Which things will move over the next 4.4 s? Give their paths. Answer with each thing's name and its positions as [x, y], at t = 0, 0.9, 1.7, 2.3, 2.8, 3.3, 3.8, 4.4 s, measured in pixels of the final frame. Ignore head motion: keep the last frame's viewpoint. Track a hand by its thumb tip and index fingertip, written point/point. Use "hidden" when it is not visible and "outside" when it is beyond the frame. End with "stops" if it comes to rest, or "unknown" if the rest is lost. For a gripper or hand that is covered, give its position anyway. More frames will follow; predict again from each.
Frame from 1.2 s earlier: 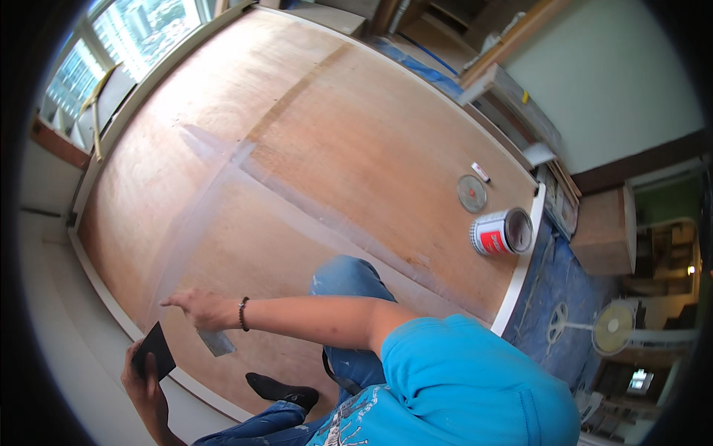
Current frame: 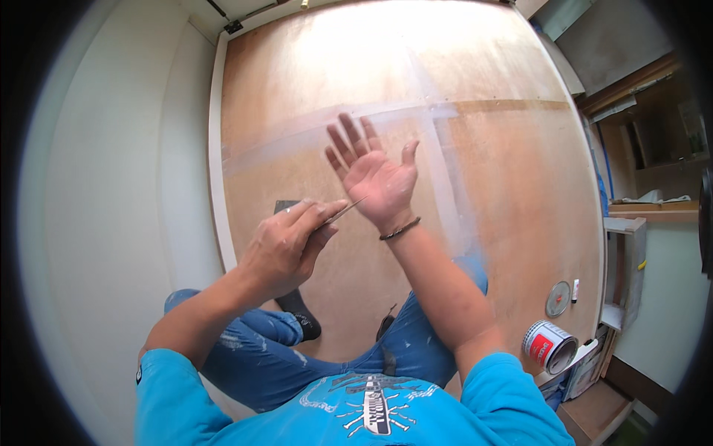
black rectangular putty scraper: [341, 212] [318, 237] [313, 242] [300, 251] [270, 221] [285, 217] [289, 226] [225, 318]
gray metal putty scraper: [286, 207] [286, 207] [286, 207] [286, 207] [286, 207] [295, 219] [293, 228] [232, 333]
left hand: [325, 223]/[339, 204] [303, 243]/[318, 229] [300, 247]/[310, 233] [294, 255]/[300, 242] [272, 222]/[269, 210] [282, 230]/[286, 198] [293, 228]/[290, 210] [224, 323]/[232, 308]
right hand: [421, 138]/[363, 115] [368, 123]/[337, 119] [321, 154]/[311, 138] [323, 156]/[313, 150] [321, 157]/[313, 157] [318, 162]/[311, 164] [314, 197]/[311, 196] [392, 375]/[402, 368]

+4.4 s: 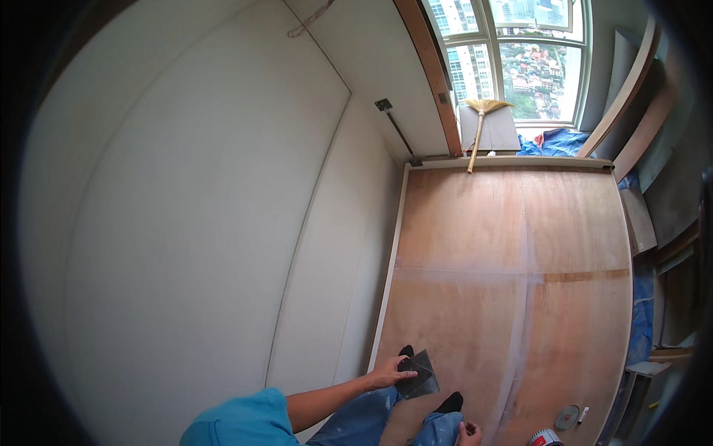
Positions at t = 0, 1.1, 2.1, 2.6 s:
black rectangular putty scraper: [413, 371] [420, 342] hidden hidden
gray metal putty scraper: [421, 377] [431, 354] hidden hidden
left hand: [417, 373]/[414, 368] [425, 338]/[420, 331] unknown
right hand: [460, 412]/[463, 414] outside [592, 305]/[589, 313] [589, 263]/[586, 268]

